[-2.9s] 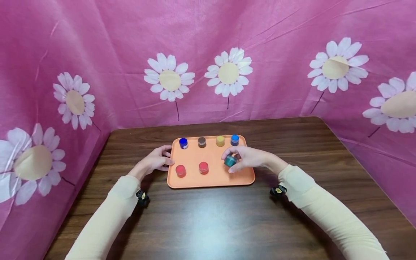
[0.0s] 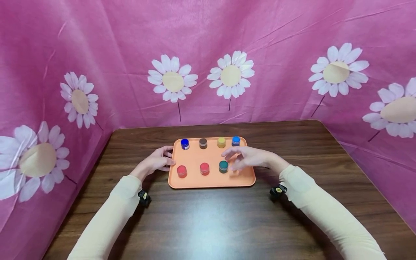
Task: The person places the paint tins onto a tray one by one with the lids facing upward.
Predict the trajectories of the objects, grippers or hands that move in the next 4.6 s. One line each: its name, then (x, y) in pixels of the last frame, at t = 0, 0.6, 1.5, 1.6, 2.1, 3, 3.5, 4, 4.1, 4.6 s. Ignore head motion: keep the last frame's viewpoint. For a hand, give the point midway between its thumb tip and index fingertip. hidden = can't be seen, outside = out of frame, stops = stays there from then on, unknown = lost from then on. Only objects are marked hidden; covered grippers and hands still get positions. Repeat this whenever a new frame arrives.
right hand: (231, 164) (263, 150) (273, 157) (272, 158) (272, 159) (272, 159) (272, 160) (273, 161) (273, 161) (272, 165)

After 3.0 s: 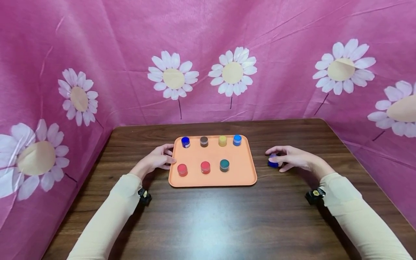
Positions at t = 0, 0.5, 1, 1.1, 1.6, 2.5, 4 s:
dark blue paint tin: (273, 162) (274, 162) (274, 162) (273, 163) (271, 164) (269, 165) (244, 158)
right hand: (274, 158) (274, 159) (275, 160) (275, 161) (274, 164) (271, 165) (245, 162)

